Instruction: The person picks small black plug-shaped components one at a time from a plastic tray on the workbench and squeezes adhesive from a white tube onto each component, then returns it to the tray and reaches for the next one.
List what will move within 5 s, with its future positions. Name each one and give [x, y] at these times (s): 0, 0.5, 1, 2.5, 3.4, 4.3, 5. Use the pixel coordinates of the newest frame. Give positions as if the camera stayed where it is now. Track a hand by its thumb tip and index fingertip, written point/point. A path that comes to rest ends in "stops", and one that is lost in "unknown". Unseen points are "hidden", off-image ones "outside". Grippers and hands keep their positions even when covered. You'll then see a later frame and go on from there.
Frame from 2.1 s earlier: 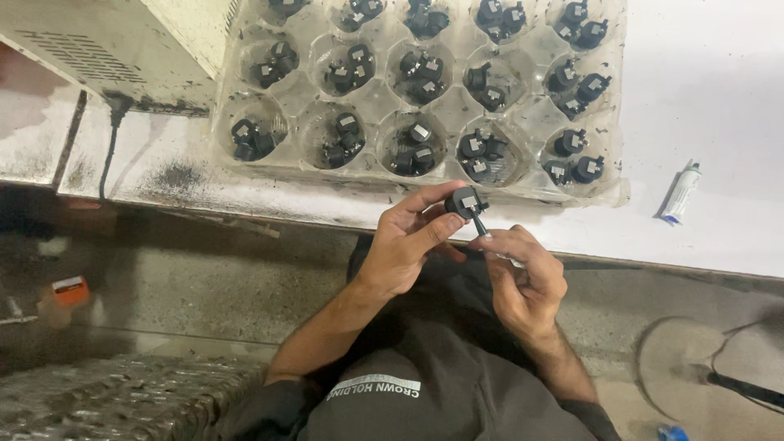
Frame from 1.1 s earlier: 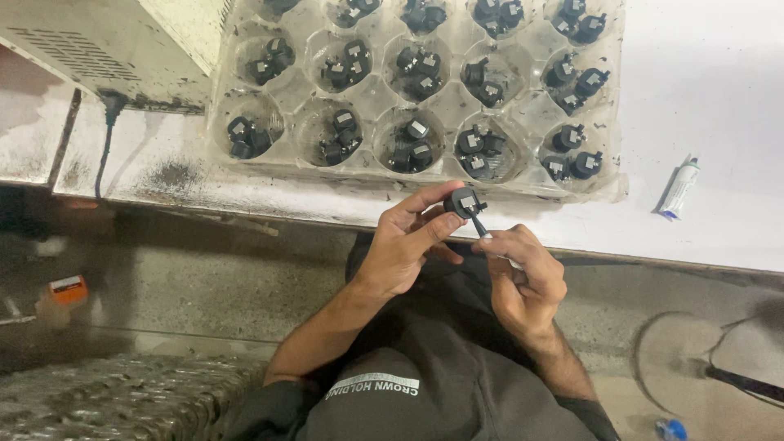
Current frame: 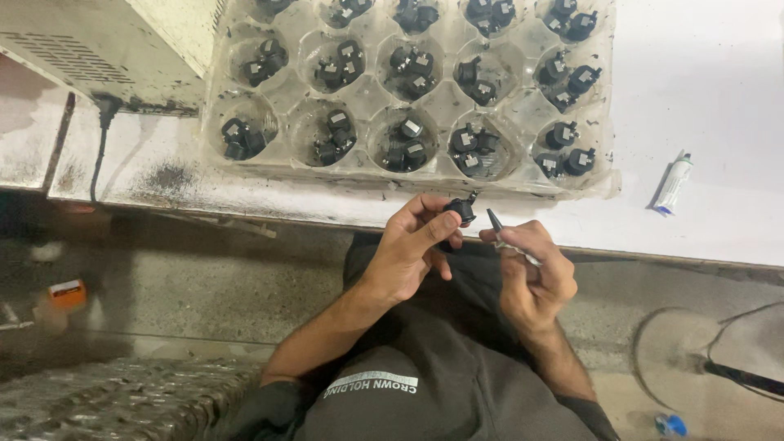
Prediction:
black plug-shaped component: [459, 212] [463, 215] [462, 214] [450, 212] [459, 221] [506, 76] [503, 77]
squeezed adhesive tube with black nozzle: [508, 246] [499, 238] [498, 237] [501, 245] [537, 229] [564, 230] [568, 252]
left hand: [448, 219]/[450, 208] [452, 221]/[456, 208] [451, 223]/[454, 209] [424, 209]/[440, 223] [436, 217]/[441, 230] [515, 75]/[498, 68] [481, 89]/[485, 66]
right hand: [514, 249]/[508, 231] [495, 235]/[492, 230] [495, 235]/[493, 230] [500, 245]/[494, 234] [534, 230]/[536, 217] [563, 236]/[566, 219] [572, 256]/[570, 239]

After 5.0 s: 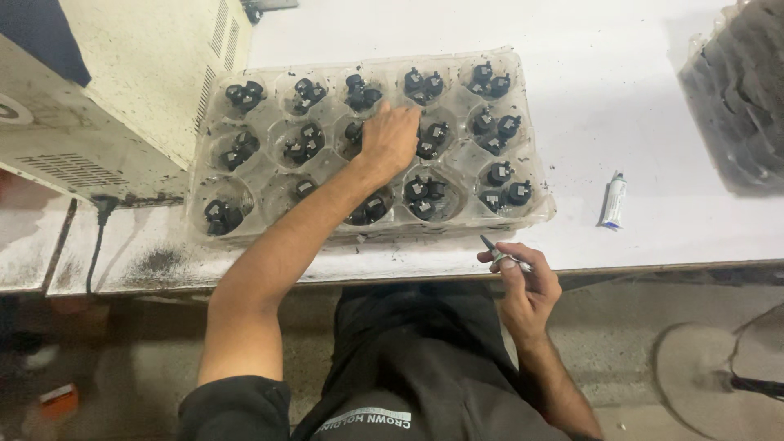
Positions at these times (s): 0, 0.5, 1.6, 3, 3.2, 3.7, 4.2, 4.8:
black plug-shaped component: hidden [443, 240] [395, 221] [396, 233] [395, 232] [402, 247] stops
squeezed adhesive tube with black nozzle: [503, 257] [492, 251] [472, 250] [428, 263] [429, 265] [436, 263] stops
left hand: [414, 137]/[413, 118] [439, 251]/[437, 230] [384, 236]/[394, 213] [388, 248]/[396, 223] [386, 247]/[396, 223] [394, 252]/[402, 243] [395, 252]/[398, 253] [395, 253]/[400, 253]
right hand: [508, 260]/[502, 245] [495, 256]/[492, 244] [477, 257]/[472, 242] [430, 267]/[421, 261] [431, 268]/[422, 264] [438, 266]/[430, 259] stops

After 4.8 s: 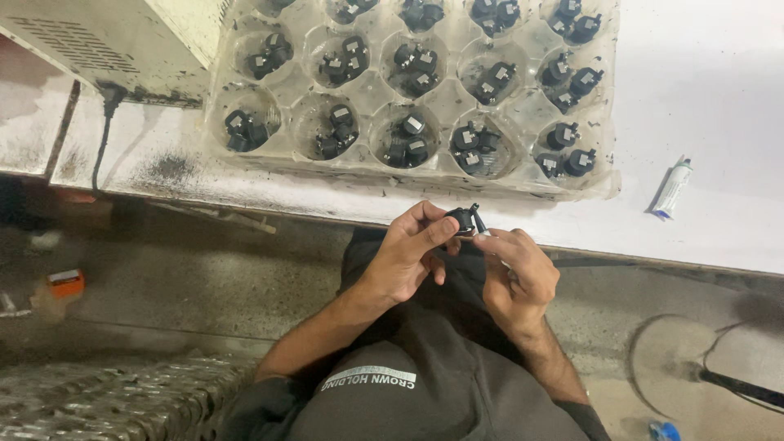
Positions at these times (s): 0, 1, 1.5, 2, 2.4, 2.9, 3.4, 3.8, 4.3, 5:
black plug-shaped component: [461, 220] [460, 222] [466, 93] [526, 62] [536, 257] [525, 269] [511, 162] [481, 58] [491, 60] hidden
squeezed adhesive tube with black nozzle: [490, 241] [487, 248] [514, 240] [542, 240] [524, 246] [502, 252] [481, 258] [485, 256] stops
left hand: [446, 223]/[448, 222] [440, 219]/[445, 226] [472, 107]/[464, 86] [519, 61]/[512, 66] [500, 244]/[512, 243] [487, 246]/[492, 270] [490, 171]/[496, 156] [484, 65]/[478, 49] [486, 75]/[481, 63] [498, 77]/[491, 76]
right hand: [488, 242]/[485, 237] [484, 249]/[481, 245] [509, 240]/[506, 226] [536, 242]/[535, 226] [497, 263]/[494, 254] [472, 285]/[482, 274] [488, 267]/[479, 251] [486, 259]/[478, 243] stops

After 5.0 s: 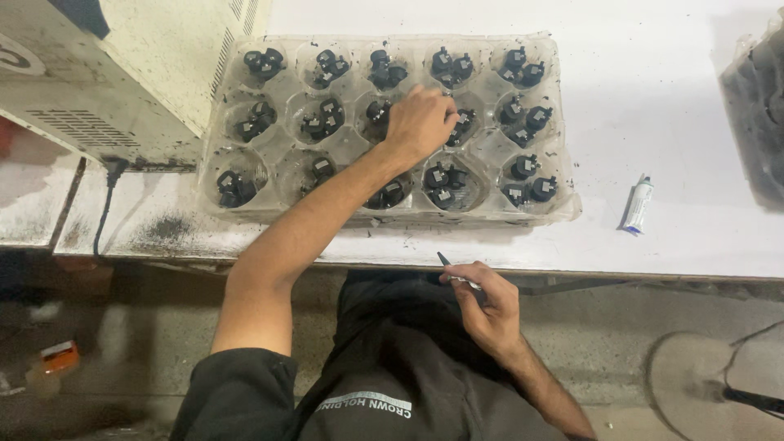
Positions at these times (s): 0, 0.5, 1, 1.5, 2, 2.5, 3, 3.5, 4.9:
black plug-shaped component: [453, 137] [453, 137] [453, 137] [453, 137] [457, 158] [461, 183] [466, 213] [498, 296] [434, 227]
squeezed adhesive tube with black nozzle: [458, 278] [455, 279] [453, 278] [463, 278] [485, 278] [501, 269] [524, 260] [526, 262] [460, 259]
left hand: [455, 119]/[449, 118] [455, 122]/[451, 122] [460, 123]/[458, 122] [457, 114]/[449, 115] [455, 137]/[431, 138] [447, 142]/[430, 134] [479, 227]/[475, 208] [481, 308]/[489, 285] [422, 243]/[427, 213]
right hand: [457, 280]/[449, 267] [454, 280]/[446, 269] [453, 279]/[443, 267] [461, 278]/[452, 266] [489, 280]/[480, 266] [503, 275]/[500, 256] [526, 269]/[530, 252] [528, 272]/[532, 252] [460, 261]/[453, 257]

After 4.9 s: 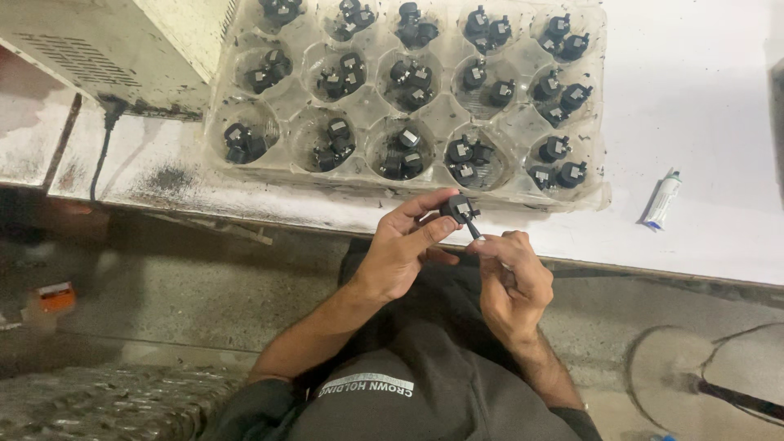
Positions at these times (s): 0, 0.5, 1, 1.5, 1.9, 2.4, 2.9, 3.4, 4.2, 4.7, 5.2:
black plug-shaped component: [458, 208] [461, 216] [464, 229] [465, 230] [462, 230] [464, 231] [465, 131] [482, 106] [468, 87] stops
squeezed adhesive tube with black nozzle: [485, 245] [488, 252] [495, 247] [493, 246] [490, 248] [491, 256] [509, 246] [532, 242] [433, 238] [353, 227] [302, 315]
left hand: [445, 224]/[452, 193] [446, 227]/[457, 204] [451, 231]/[454, 229] [452, 231]/[454, 230] [450, 230]/[452, 232] [446, 228]/[451, 236] [465, 139]/[453, 112] [458, 107]/[484, 99] [430, 254]/[426, 234] [353, 230]/[351, 226] [297, 295]/[308, 302]
right hand: [484, 247]/[479, 243] [488, 254]/[483, 249] [492, 250]/[489, 247] [492, 248]/[487, 245] [492, 251]/[485, 245] [488, 257]/[483, 254] [505, 245]/[501, 234] [531, 246]/[531, 230] [439, 244]/[436, 234] [403, 233]/[398, 225] [389, 243]/[386, 236]

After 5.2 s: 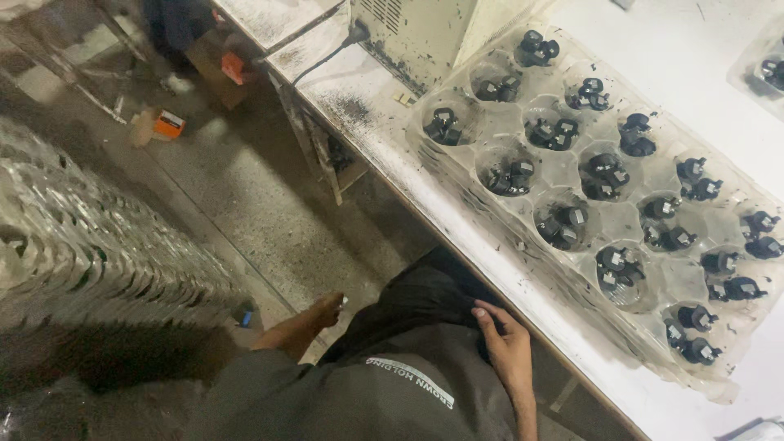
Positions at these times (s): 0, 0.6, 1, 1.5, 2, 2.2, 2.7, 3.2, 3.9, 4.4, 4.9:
squeezed adhesive tube with black nozzle: [342, 301] [364, 262] hidden hidden hidden hidden hidden hidden hidden hidden hidden
white adhesive tube: [753, 434] [753, 434] [753, 434] [753, 434] [753, 434] [753, 434] outside outside outside [620, 388] [600, 370]
left hand: [351, 283]/[353, 294] [372, 251]/[373, 259] [333, 151]/[347, 159] [406, 234]/[402, 252] [447, 258]/[426, 262] [464, 289]/[435, 257] [517, 365]/[520, 354] [516, 305]/[518, 300] [522, 322]/[524, 317] [519, 348]/[519, 341] [521, 350]/[522, 342]
right hand: [480, 311]/[478, 302] [472, 302]/[471, 296] [468, 293]/[469, 288] [474, 294]/[474, 290] [486, 332]/[485, 320] [547, 371]/[539, 355] outside outside outside outside/[649, 397] [646, 440]/[631, 387]

